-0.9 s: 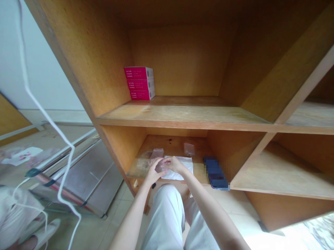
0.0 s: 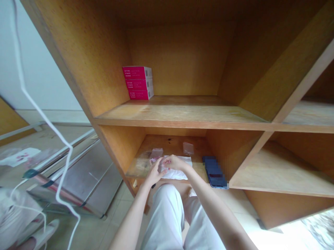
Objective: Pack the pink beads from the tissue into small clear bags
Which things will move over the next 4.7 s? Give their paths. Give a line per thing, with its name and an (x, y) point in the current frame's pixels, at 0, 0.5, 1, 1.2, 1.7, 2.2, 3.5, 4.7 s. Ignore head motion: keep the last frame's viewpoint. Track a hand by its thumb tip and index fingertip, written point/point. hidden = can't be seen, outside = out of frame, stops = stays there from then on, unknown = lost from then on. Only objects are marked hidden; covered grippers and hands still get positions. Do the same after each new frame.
right hand: (166, 166)/(162, 167) (169, 158)/(166, 160) (184, 160)/(180, 161) (185, 164)/(181, 166) (184, 165)/(182, 167) (172, 158)/(170, 159) (182, 161)/(179, 164) (180, 167)/(181, 169)

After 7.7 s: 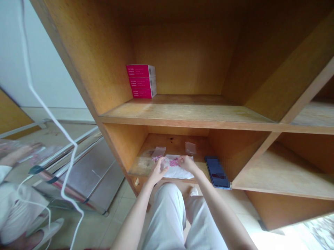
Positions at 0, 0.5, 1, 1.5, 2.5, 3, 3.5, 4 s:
right hand: (180, 162)/(178, 164) (184, 165)/(182, 164) (184, 166)/(181, 165) (175, 160)/(172, 158) (185, 164)/(181, 165) (179, 159)/(176, 160) (174, 156)/(172, 161) (184, 164)/(181, 166)

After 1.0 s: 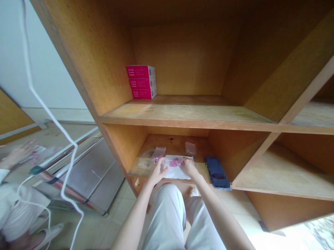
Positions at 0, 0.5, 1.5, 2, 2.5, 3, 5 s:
left hand: (167, 168)/(165, 159) (167, 168)/(165, 159) (167, 168)/(165, 159) (167, 168)/(166, 159) (167, 168)/(166, 159) (167, 168)/(165, 159) (164, 156)/(169, 155)
right hand: (184, 166)/(181, 166) (175, 160)/(172, 159) (185, 164)/(181, 166) (178, 159)/(176, 160) (174, 156)/(172, 161) (184, 165)/(181, 166) (174, 155)/(174, 156)

